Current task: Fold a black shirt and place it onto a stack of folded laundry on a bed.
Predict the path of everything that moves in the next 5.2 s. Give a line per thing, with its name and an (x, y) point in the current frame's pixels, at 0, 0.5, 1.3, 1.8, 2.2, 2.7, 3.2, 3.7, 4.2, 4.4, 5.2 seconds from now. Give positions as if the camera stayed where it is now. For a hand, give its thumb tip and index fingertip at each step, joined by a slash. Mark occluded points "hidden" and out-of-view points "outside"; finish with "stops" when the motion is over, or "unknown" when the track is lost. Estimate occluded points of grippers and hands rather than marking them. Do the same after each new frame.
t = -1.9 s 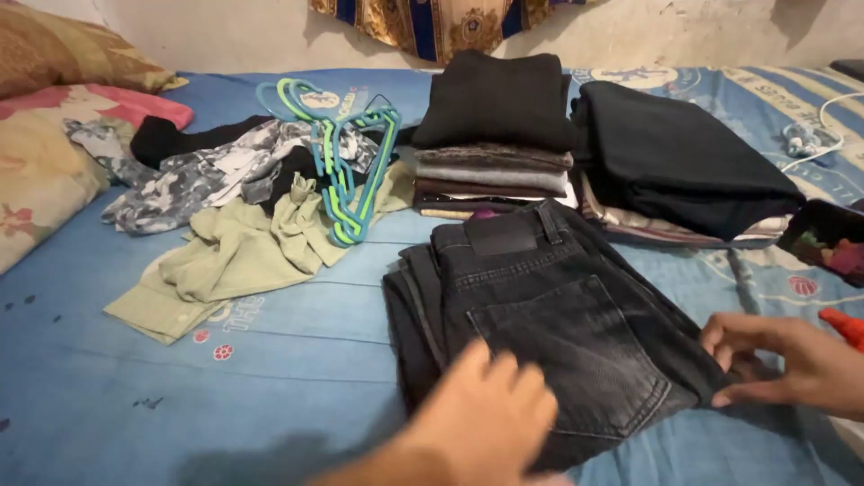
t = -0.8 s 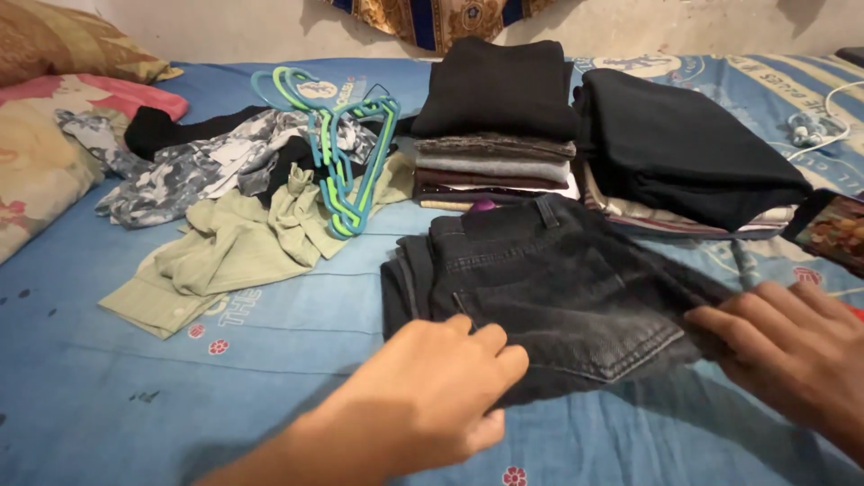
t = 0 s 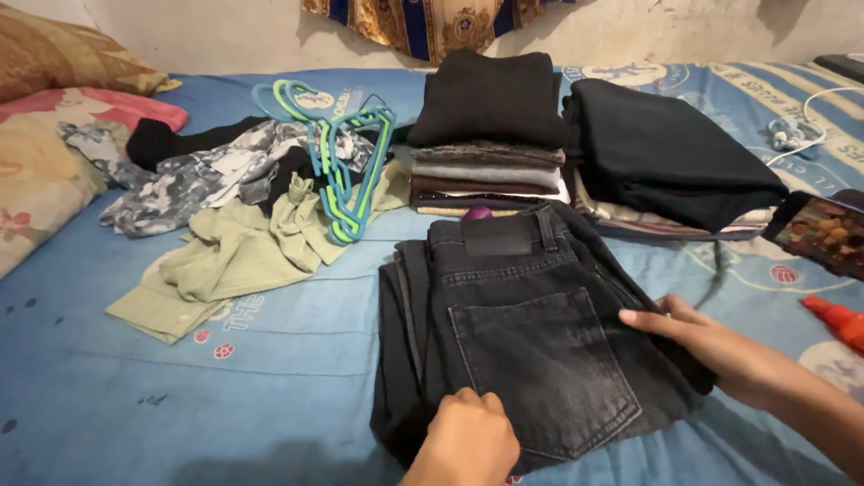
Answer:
folded black jeans: (529, 337) (527, 335) (533, 337) (378, 243) (291, 191) (95, 227) (16, 317) (83, 306) stops
bunch of green and blue plastic hangers: (344, 162) (344, 162) (344, 162) (344, 162) (344, 162) (344, 162) (344, 162) (344, 162) (338, 137) (348, 128) (396, 125)
black long-sleeved shirt: (203, 140) (203, 140) (203, 140) (203, 140) (203, 140) (203, 140) (203, 140) (203, 140) (203, 140) (203, 140) (297, 157)
left hand: (490, 469)/(475, 440) (480, 454)/(465, 439) (465, 306)/(426, 268) (330, 210)/(287, 80) (259, 186)/(258, 94) (5, 181)/(50, 92) (172, 222)/(135, 188) (259, 196)/(254, 162) (323, 190)/(281, 169) (311, 186)/(285, 175) (243, 158)/(254, 174)
right hand: (632, 315)/(642, 322) (594, 306)/(623, 295) (615, 311)/(591, 246) (493, 250)/(524, 171) (418, 204)/(453, 95) (209, 296)/(234, 178) (228, 310)/(205, 278) (318, 230)/(315, 194) (347, 224)/(331, 181) (355, 208)/(346, 164) (381, 207)/(401, 163)

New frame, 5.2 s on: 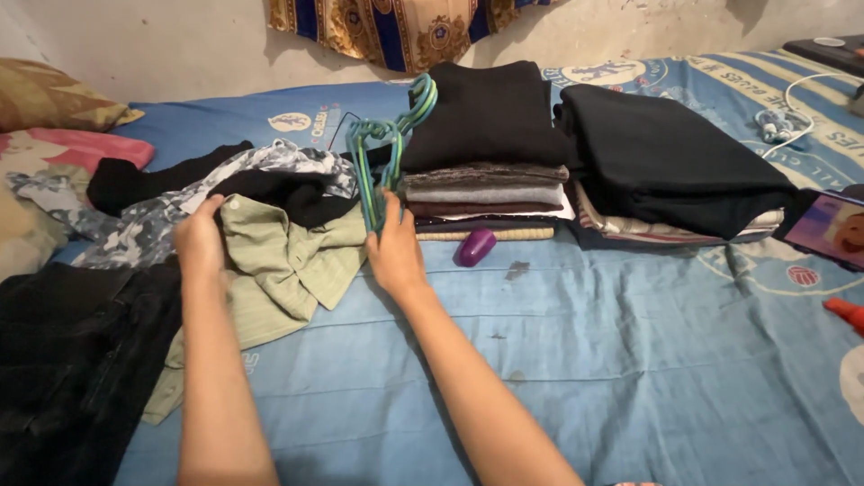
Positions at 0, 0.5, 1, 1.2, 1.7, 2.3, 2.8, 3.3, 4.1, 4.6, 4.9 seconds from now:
bunch of green and blue plastic hangers: (382, 151) (382, 162) (384, 156) (384, 156) (384, 156) (384, 156) (384, 156) (384, 156) (348, 132) (312, 166) (340, 160)
black long-sleeved shirt: (277, 193) (213, 184) (284, 202) (270, 218) (314, 170) (347, 128) (271, 274) (297, 262) (265, 267) (198, 278) (122, 370)
left hand: (216, 195)/(230, 211) (87, 151)/(73, 120) (236, 117)/(240, 82) (277, 165)/(286, 131) (276, 214)/(274, 160) (243, 235)/(167, 190) (206, 276)/(225, 253) (240, 196)/(255, 200) (237, 221)/(235, 206) (68, 218)/outside (289, 171)/(266, 149)
right hand: (371, 235)/(388, 187) (352, 248)/(380, 190) (306, 246)/(343, 146) (282, 226)/(298, 221) (356, 156)/(334, 150) (457, 92)/(409, 56) (269, 186)/(254, 179) (417, 161)/(467, 166) (394, 193)/(401, 188) (357, 240)/(364, 181) (387, 227)/(390, 205)

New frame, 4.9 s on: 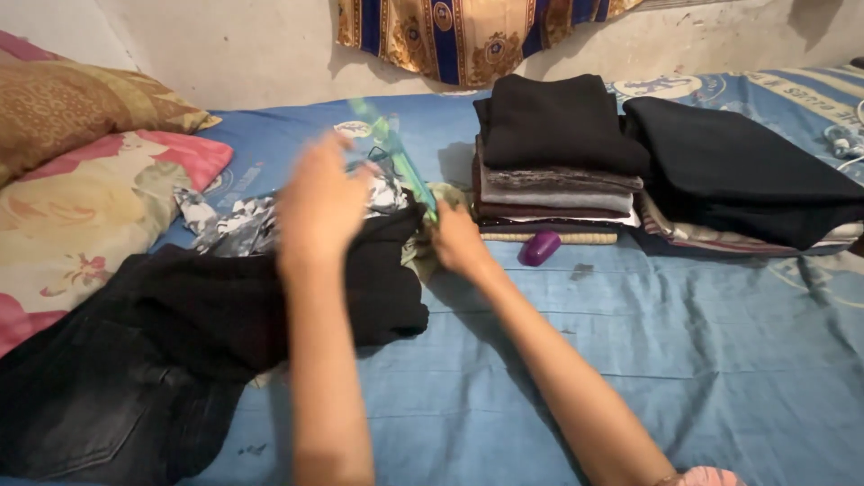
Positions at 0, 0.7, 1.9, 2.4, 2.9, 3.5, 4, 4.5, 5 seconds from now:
bunch of green and blue plastic hangers: (401, 162) (448, 89) (465, 105) (504, 104) (404, 111) (413, 197) stops
black long-sleeved shirt: (270, 308) (270, 308) (270, 308) (282, 317) (298, 310) (307, 310) (387, 173) (509, 193) (810, 272)
thin black wire hanger: hidden (306, 144) hidden (376, 162) stops
left hand: (361, 170)/(340, 149) (270, 149)/(276, 168) (353, 138)/(361, 137) (372, 203)/(370, 183) (210, 189)/(167, 186) (279, 198)/(257, 183) (326, 120)/(319, 79) (372, 245)/(385, 165) (292, 162)/(293, 155)
right hand: (435, 228)/(438, 207) (442, 150)/(446, 152) (486, 103)/(468, 118) (520, 112)/(502, 124) (420, 189)/(433, 183) (364, 365)/(338, 279) (435, 156)/(412, 154) (621, 42)/(547, 26) (739, 151)/(664, 158)

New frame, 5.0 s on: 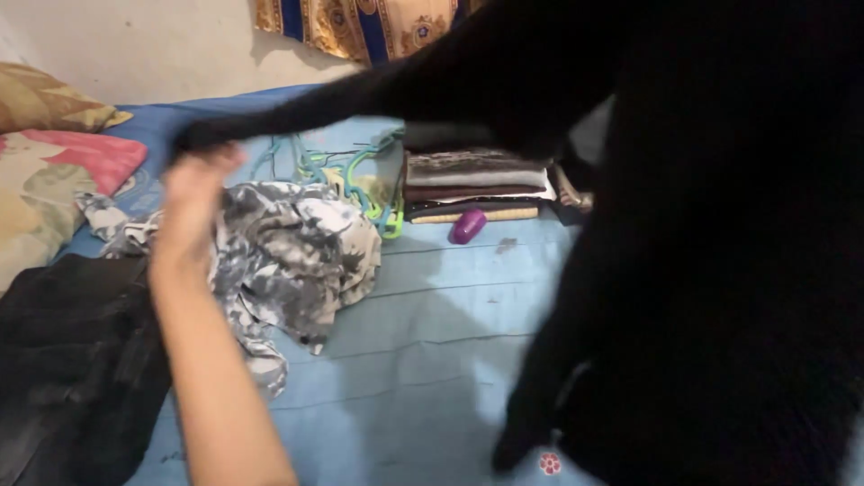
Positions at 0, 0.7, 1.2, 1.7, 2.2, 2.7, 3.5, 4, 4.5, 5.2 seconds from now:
black long-sleeved shirt: (702, 229) (526, 383) (445, 312) (420, 338) (486, 268) (494, 258) (423, 256) (420, 290) (412, 273) (440, 252)
left hand: (229, 156)/(232, 148) (496, 287)/(543, 174) (337, 156)/(327, 151) (356, 258)/(369, 222) (440, 307)/(457, 204) (446, 242)/(461, 170) (339, 121)/(323, 115) (336, 121)/(324, 134) (445, 337)/(426, 316) (293, 265)/(337, 235)
right hand: (637, 121)/(580, 133) (556, 381)/(561, 343) (575, 286)/(561, 255) (479, 443)/(477, 347) (563, 176)/(554, 163) (600, 103)/(576, 96) (535, 272)/(502, 191) (613, 208)/(592, 187) (490, 343)/(445, 299) (551, 271)/(529, 192)

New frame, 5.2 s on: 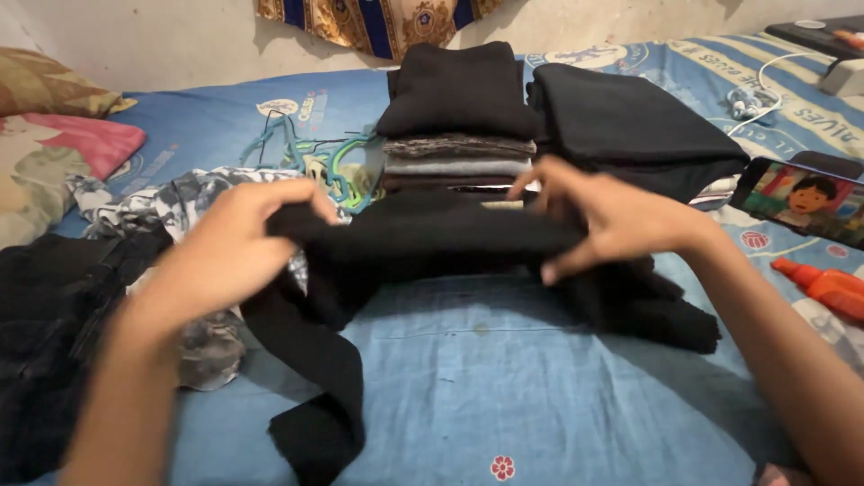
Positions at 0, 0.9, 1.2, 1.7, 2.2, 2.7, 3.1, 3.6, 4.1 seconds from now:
black long-sleeved shirt: (432, 243) (488, 368) (501, 363) (492, 333) (479, 334) (480, 338) (477, 332) (470, 326) (462, 332)
left hand: (282, 255)/(328, 225) (392, 257)/(376, 247) (373, 253)/(361, 264) (316, 201)/(312, 200) (313, 225)/(302, 227) (325, 244)/(314, 235) (328, 238)/(315, 219) (311, 238)/(334, 225) (317, 243)/(337, 236)
right hand: (547, 263)/(526, 182) (569, 315)/(549, 303) (624, 300)/(563, 263) (642, 232)/(633, 215) (653, 184)/(663, 176) (620, 251)/(658, 237) (636, 228)/(662, 203) (613, 243)/(600, 211) (665, 346)/(569, 280)

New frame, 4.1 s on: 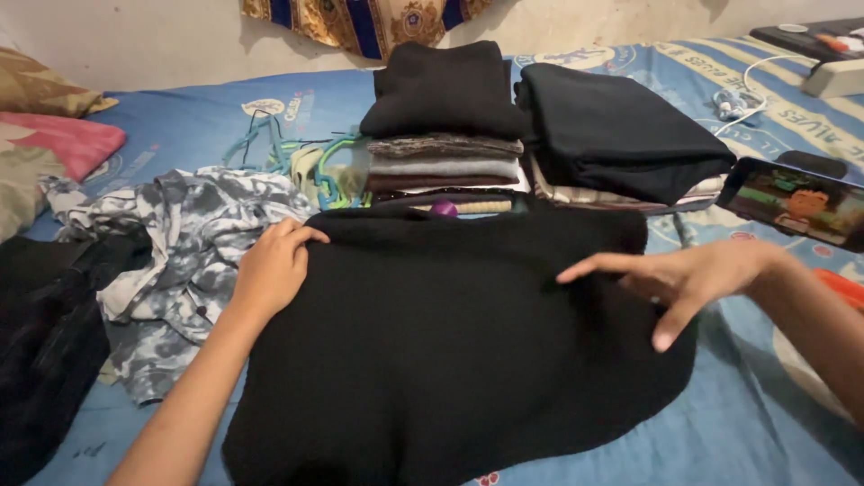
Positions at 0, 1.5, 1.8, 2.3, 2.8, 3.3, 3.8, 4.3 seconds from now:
black long-sleeved shirt: (452, 337) (477, 332) (473, 327) (488, 335) (488, 335) (481, 339) (497, 334) (503, 339)
left hand: (303, 248)/(323, 241) (368, 277)/(363, 261) outside/(462, 438) (466, 422)/(471, 407) (494, 416)/(492, 320) (503, 421)/(528, 345) (503, 423)/(533, 356) (502, 423)/(534, 356)
right hand: (655, 350)/(559, 284) (630, 402)/(612, 382) (635, 370)/(621, 356) (642, 393)/(610, 364) (537, 403)/(521, 317) (642, 334)/(659, 304) (609, 224)/(621, 211) (613, 231)/(631, 182)

